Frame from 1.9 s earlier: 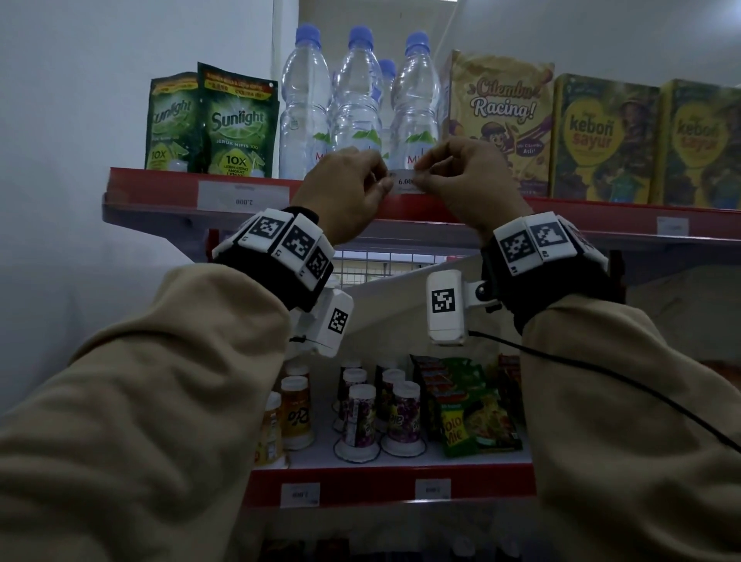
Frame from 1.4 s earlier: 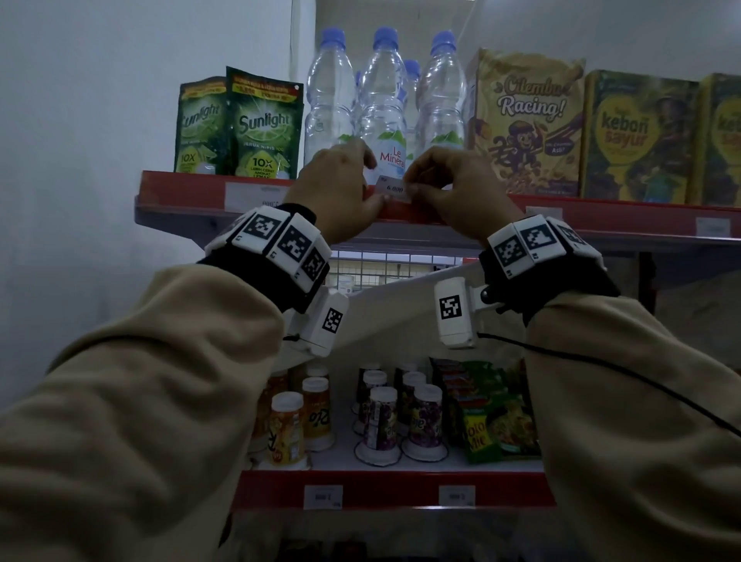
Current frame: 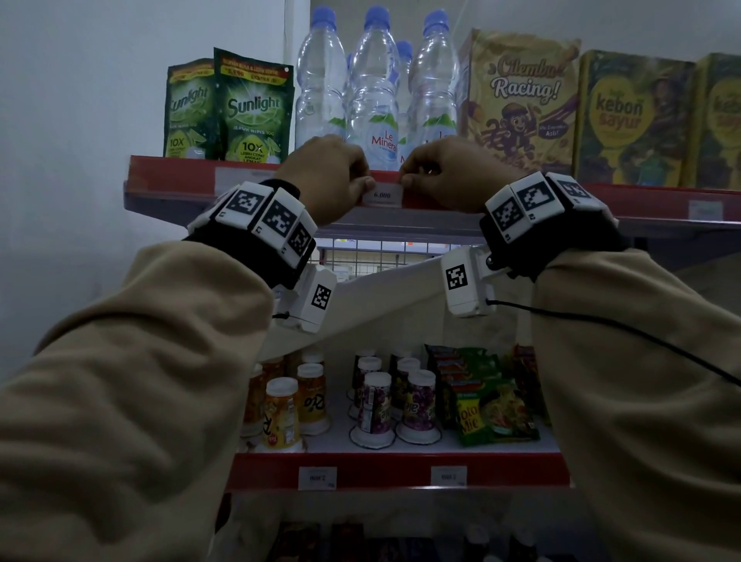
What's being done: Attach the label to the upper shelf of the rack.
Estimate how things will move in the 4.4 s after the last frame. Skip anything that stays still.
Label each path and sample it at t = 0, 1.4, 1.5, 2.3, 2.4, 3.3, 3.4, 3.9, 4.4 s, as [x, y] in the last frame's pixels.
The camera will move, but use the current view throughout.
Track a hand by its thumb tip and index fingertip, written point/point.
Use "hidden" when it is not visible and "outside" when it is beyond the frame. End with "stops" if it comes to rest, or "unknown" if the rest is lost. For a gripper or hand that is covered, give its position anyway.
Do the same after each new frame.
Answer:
wide white Sunlight price label: [243, 178] [235, 182] [238, 182] [242, 164] [241, 127] [223, 140] [211, 142] [208, 159] [199, 137]
left hand: [375, 175]/[363, 171] [235, 187]/[229, 157] [239, 188]/[232, 157] [234, 179]/[221, 135] [235, 162]/[214, 125] [209, 180]/[196, 143] [207, 181]/[189, 124] [208, 171]/[199, 147] [185, 141]/[173, 89]
right hand: [401, 178]/[399, 178] [264, 188]/[285, 164] [267, 188]/[285, 163] [256, 165]/[261, 154] [256, 131]/[268, 115] [251, 129]/[254, 123] [240, 136]/[244, 128] [232, 148]/[233, 139] [236, 130]/[237, 128]

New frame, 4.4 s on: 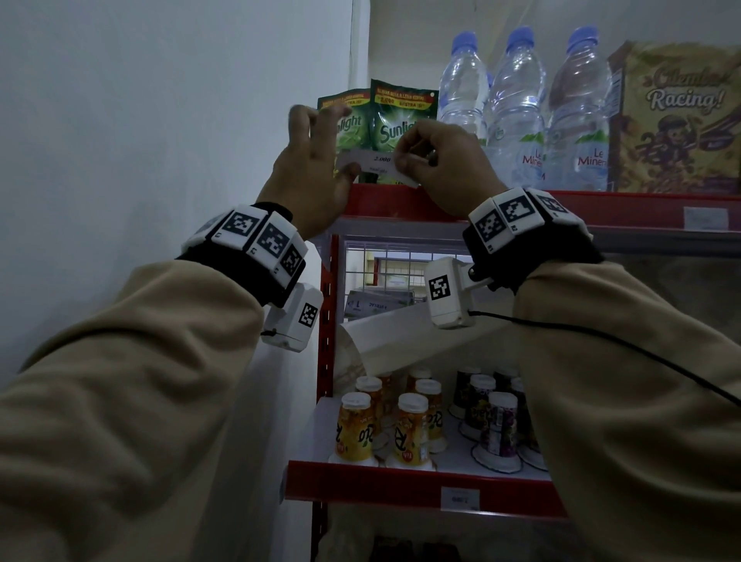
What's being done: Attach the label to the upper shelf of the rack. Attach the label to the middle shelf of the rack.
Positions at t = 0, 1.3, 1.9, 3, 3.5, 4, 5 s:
wide white Sunlight price label: [377, 165] [378, 190] [376, 203] [373, 206] [373, 206] hidden hidden
left hand: [357, 168]/[350, 121] [359, 182]/[354, 171] [357, 184]/[351, 181] [359, 257]/[355, 228] [368, 486]/[339, 436] [346, 519]/[300, 465] [401, 496]/[410, 486]
right hand: [400, 156]/[398, 154] [409, 197]/[411, 177] [409, 199]/[411, 187] [427, 243]/[427, 235] [413, 482]/[414, 463] [412, 552]/[411, 496] [460, 500]/[457, 483]

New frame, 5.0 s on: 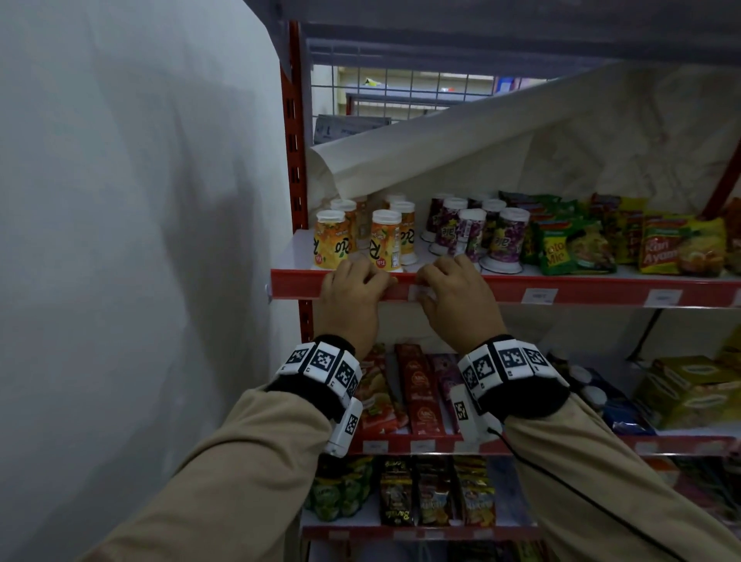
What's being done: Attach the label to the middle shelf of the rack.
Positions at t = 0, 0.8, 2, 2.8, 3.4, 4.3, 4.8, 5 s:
small white price label: [415, 292] [421, 267] [364, 282] [361, 292] stops
small white price label: [538, 297] [538, 297] [538, 297] [538, 297] [538, 297] [539, 295] [556, 272] [551, 272]
left hand: [375, 292]/[383, 284] [391, 280]/[385, 256] [351, 285]/[350, 277] [348, 284]/[344, 283] [366, 282]/[358, 271] [510, 288]/[513, 276] [517, 286]/[514, 285] [533, 275]/[515, 278]
right hand: [426, 292]/[424, 281] [423, 266]/[431, 252] [376, 283]/[370, 275] [379, 288]/[378, 284] [428, 294]/[428, 278] [551, 300]/[548, 285] [558, 270]/[562, 267] [555, 276]/[562, 260]

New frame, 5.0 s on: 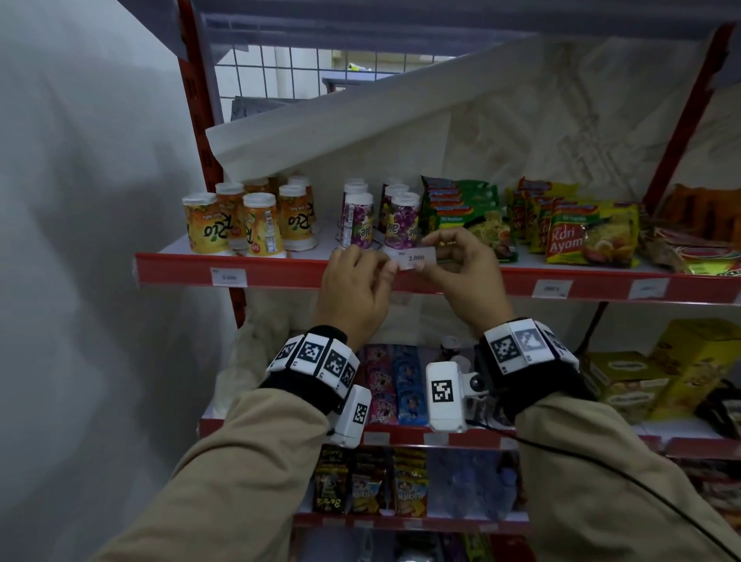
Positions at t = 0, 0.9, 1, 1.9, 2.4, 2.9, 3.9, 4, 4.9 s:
small white price label: [413, 258] [387, 266] [391, 270] [392, 286] stops
small white price label: [552, 289] [552, 289] [552, 289] [552, 289] [552, 289] [545, 289] [529, 290] [536, 289] [541, 261]
left hand: [392, 261]/[384, 265] [378, 273]/[373, 245] [378, 274]/[375, 260] [375, 273]/[364, 273] [372, 271]/[366, 269] [420, 281]/[408, 259] [520, 291]/[512, 273] [529, 287]/[511, 277] [523, 285]/[505, 273]
right hand: [417, 263]/[427, 246] [405, 260]/[400, 260] [403, 266]/[398, 263] [412, 282]/[406, 274] [421, 290]/[425, 276] [498, 295]/[513, 281] [546, 292]/[552, 281] [548, 284]/[553, 277] [556, 257]/[549, 255]

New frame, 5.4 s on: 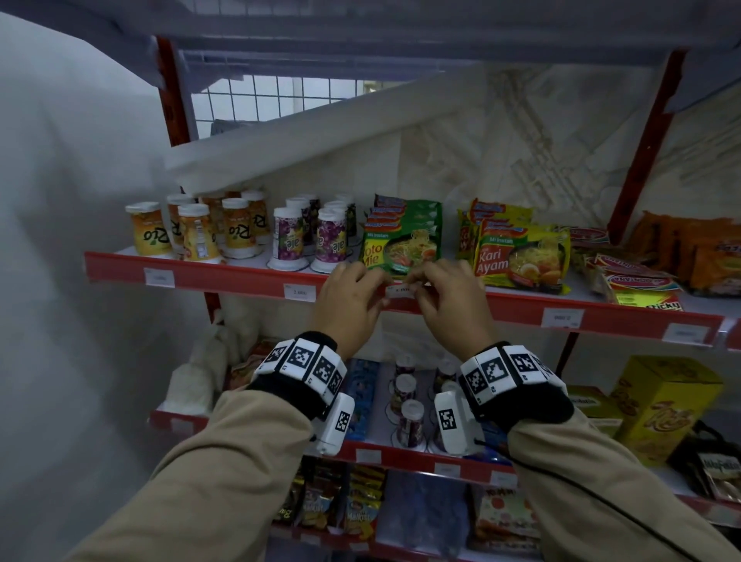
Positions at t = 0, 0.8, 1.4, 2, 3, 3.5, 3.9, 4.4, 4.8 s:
small white price label: [401, 290] [398, 304] [398, 305] hidden [397, 302] stops
small white price label: [562, 317] [562, 317] [562, 317] hidden hidden [551, 295] [558, 299] [554, 303] [545, 316]
left hand: [384, 298]/[383, 282] [386, 298]/[377, 294] [385, 298]/[376, 289] [450, 304]/[440, 286] [531, 332]/[527, 307] [543, 316]/[529, 305] [551, 304]/[529, 304] [547, 308]/[524, 309] [543, 317]/[523, 316]
right hand: [412, 286]/[408, 284] [418, 297]/[414, 294] [417, 299]/[419, 292] [502, 322]/[516, 306] [560, 321]/[561, 312] [567, 296]/[572, 294] [562, 296]/[571, 279] [558, 304]/[563, 297] [548, 312]/[550, 310]

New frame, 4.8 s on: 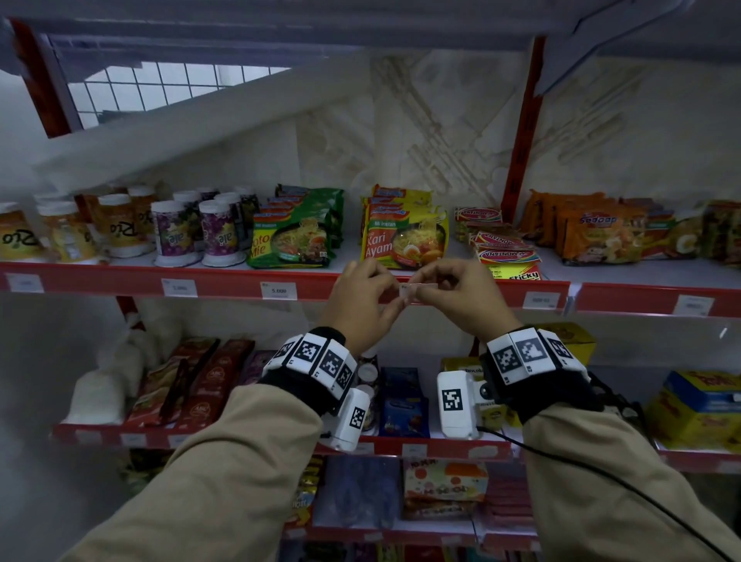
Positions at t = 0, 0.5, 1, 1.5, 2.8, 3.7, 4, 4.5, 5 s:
small white price label: [541, 300] [541, 300] [541, 300] [541, 300] hidden [528, 301] [543, 278] [532, 282] [522, 287]
left hand: [407, 294]/[394, 295] [406, 294]/[393, 289] [398, 290]/[390, 278] [395, 287]/[387, 285] [395, 289]/[382, 280] [520, 308]/[515, 290] [533, 295]/[516, 280] [526, 283]/[511, 284] [518, 297]/[509, 280]
right hand: [409, 289]/[411, 288] [425, 282]/[423, 281] [419, 282]/[416, 280] [426, 291]/[424, 286] [476, 304]/[494, 290] [540, 304]/[542, 294] [556, 273]/[559, 269] [547, 276]/[545, 273] [539, 281]/[538, 282]

